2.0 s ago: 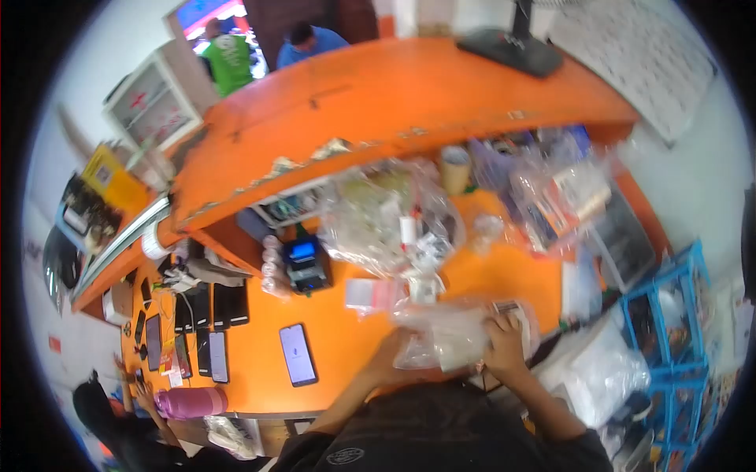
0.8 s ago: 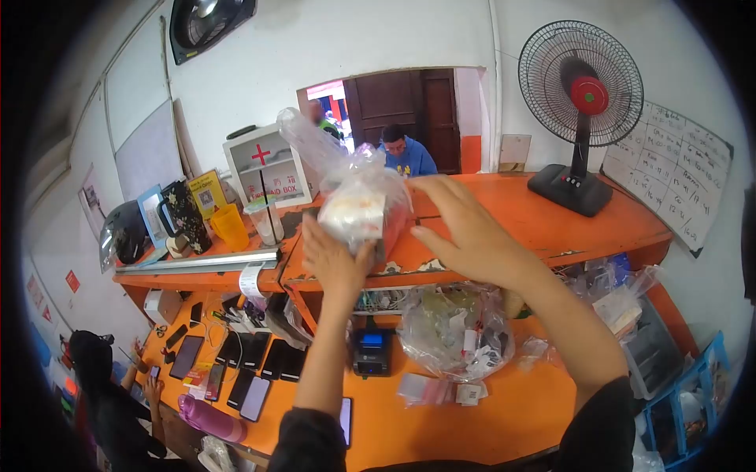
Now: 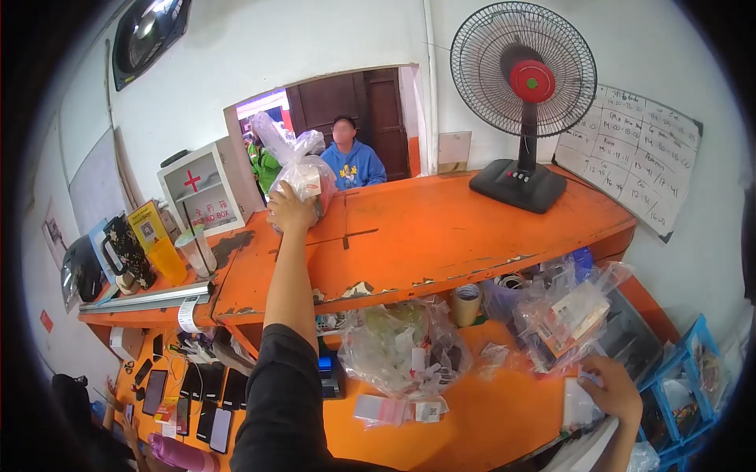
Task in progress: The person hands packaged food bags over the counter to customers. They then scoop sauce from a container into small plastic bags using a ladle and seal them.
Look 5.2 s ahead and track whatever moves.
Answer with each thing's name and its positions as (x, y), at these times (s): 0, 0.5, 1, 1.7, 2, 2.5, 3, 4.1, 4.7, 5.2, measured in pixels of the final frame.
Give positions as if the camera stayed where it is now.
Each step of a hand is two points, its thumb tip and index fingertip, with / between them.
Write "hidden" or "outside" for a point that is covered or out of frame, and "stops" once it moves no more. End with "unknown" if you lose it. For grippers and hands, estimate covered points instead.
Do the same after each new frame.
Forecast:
bagged white food box with yellow print: (304, 189) (304, 188) (304, 187) (309, 188) (310, 187) (314, 184) (310, 184) (314, 176) stops
bagged flat cream food box: (575, 316) (575, 316) (563, 323) (553, 340) (514, 404) (494, 415) (463, 423) (371, 399) (377, 421) (481, 419)
left hand: (314, 200)/(280, 182) (313, 200)/(273, 182) (313, 206)/(277, 186) (319, 219)/(278, 185) (318, 213)/(279, 186) (318, 207)/(280, 187) (320, 212)/(279, 187) (345, 412)/(342, 366) (337, 408)/(360, 377) (449, 424)/(442, 412)
right hand: (579, 386)/(582, 369) (585, 368)/(593, 361) (583, 318)/(593, 295) (604, 319)/(599, 308) (566, 381)/(561, 369) (541, 390)/(537, 386) (503, 408)/(497, 407) (403, 375)/(395, 385) (438, 430)/(415, 422) (557, 317)/(569, 302)

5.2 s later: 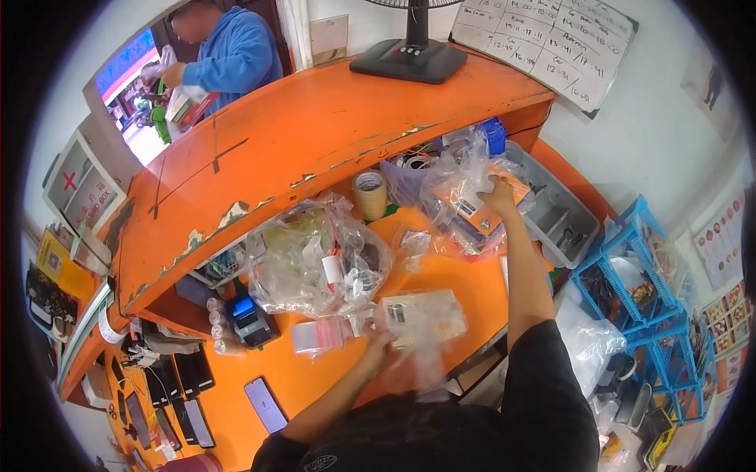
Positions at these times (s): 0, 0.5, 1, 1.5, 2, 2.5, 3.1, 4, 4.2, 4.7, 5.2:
bagged flat cream food box: (423, 319) (441, 306) (441, 306) (441, 306) (441, 306) (441, 306) (441, 306) hidden hidden hidden hidden
bagged large orange food box: (478, 203) (477, 208) (358, 324) (253, 374) (286, 378) (285, 379) (281, 368) (447, 307) (441, 314) stops
bagged red food box: hidden hidden hidden (478, 225) (478, 225) (478, 225) (478, 225) (478, 225) (478, 225) (469, 200) (290, 330)
left hand: (391, 332)/(380, 319) (404, 329)/(401, 311) (344, 361)/(353, 334) (213, 352)/(234, 323) (233, 375)/(253, 347) (236, 380)/(256, 353) (248, 376)/(271, 352) (413, 350)/(411, 344) (397, 368)/(396, 367) (345, 345)/(354, 332) (296, 372)/(310, 334)
right hand: (477, 194)/(487, 177) (476, 178)/(481, 164) (403, 302)/(404, 297) (291, 398)/(273, 374) (323, 423)/(296, 388) (339, 423)/(310, 394) (337, 422)/(308, 394) (492, 237)/(481, 214) (500, 212)/(507, 191) (505, 165)/(498, 161) (361, 407)/(351, 389)

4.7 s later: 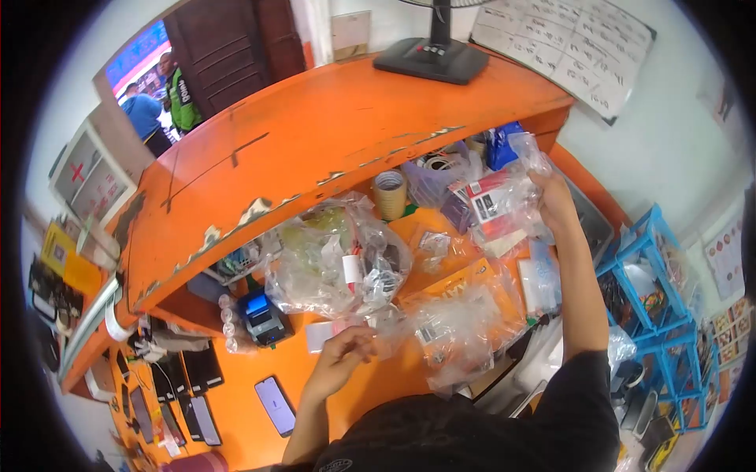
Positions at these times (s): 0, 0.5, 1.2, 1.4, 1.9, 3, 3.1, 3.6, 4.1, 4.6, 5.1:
bagged red food box: (494, 204) (309, 331) (329, 364) (330, 362) (328, 361) (324, 361) (328, 357) (321, 352) (293, 346) (279, 341) (280, 339)
left hand: (366, 347)/(375, 334) (316, 375)/(329, 336) (303, 396)/(327, 356) (301, 398)/(327, 358) (305, 396)/(337, 359) unknown
right hand: (530, 170)/(523, 166) (387, 412)/(376, 394) (353, 431)/(324, 406) (355, 429)/(323, 407) (346, 426)/(328, 401) (344, 423)/(337, 398) (345, 423)/(336, 399) (347, 414)/(330, 396) (359, 409)/(312, 403) (350, 413)/(301, 404) (346, 415)/(303, 406)

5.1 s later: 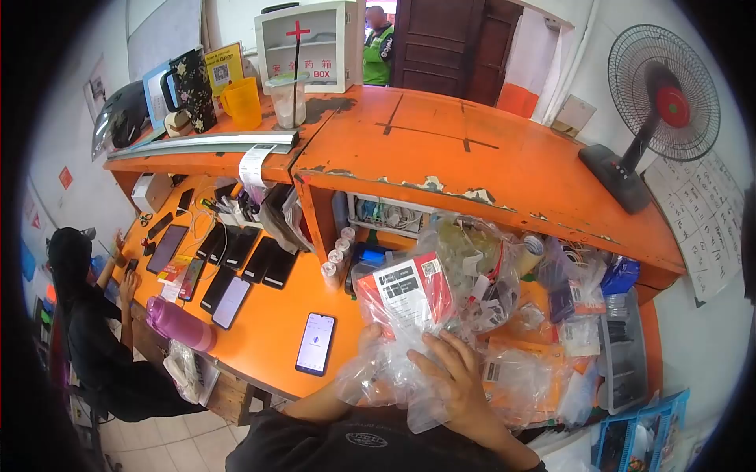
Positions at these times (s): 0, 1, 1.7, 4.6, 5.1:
bagged red food box: (405, 296) (432, 137) (446, 89) hidden hidden
left hand: (380, 337)/(413, 314) (442, 178)/(429, 135) (479, 126)/(467, 114) unknown
right hand: (432, 387)/(415, 356) (512, 329)/(511, 309) (527, 373)/(526, 352) unknown

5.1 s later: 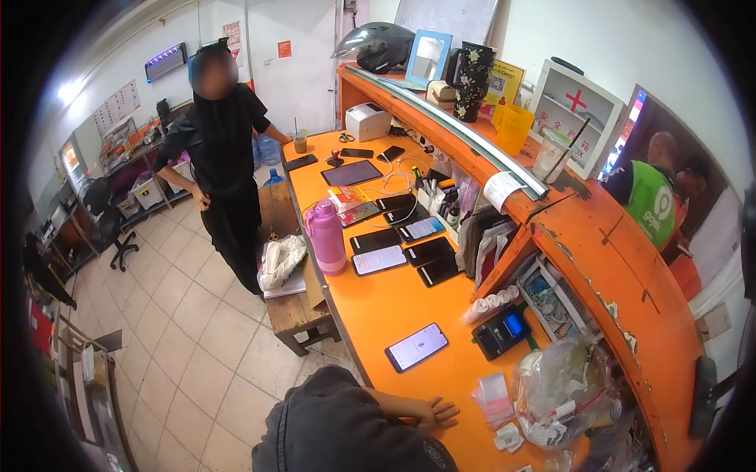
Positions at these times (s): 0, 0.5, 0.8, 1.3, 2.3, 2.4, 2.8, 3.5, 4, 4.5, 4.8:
bagged flat cream food box: hidden hidden outside outside (555, 468) (549, 458) (539, 428) outside outside stops
bagged large orange food box: outside outside outside outside outside outside outside outside outside (506, 435) (448, 393)

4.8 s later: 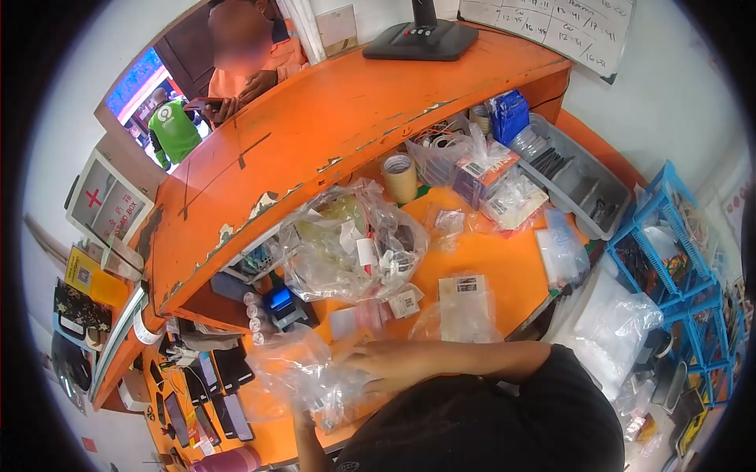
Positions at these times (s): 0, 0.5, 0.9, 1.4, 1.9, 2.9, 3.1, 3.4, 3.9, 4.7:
bagged large orange food box: (343, 380) (375, 371) stops
bagged small white and red food box: (514, 202) (514, 202) (513, 204) (508, 214) (355, 302) (359, 342) (329, 372) (230, 264) (251, 136) (244, 124)
left hand: (297, 375)/(300, 364) (321, 396)/(322, 398) (246, 332)/(240, 321) (320, 335)/(316, 324) (387, 327)/(359, 306) (371, 363)/(301, 331) (375, 393)/(290, 337) (282, 284)/(206, 263) (270, 143)/(240, 130) (359, 382)/(352, 345)
right hand: (366, 387)/(342, 365) (503, 220)/(509, 210) (517, 207)/(519, 180) (514, 195)/(515, 183) (421, 323)/(411, 307) (398, 326)/(386, 305) (348, 332)/(317, 317) (234, 220)/(202, 200) (379, 238)/(362, 191) (455, 324)/(458, 298)

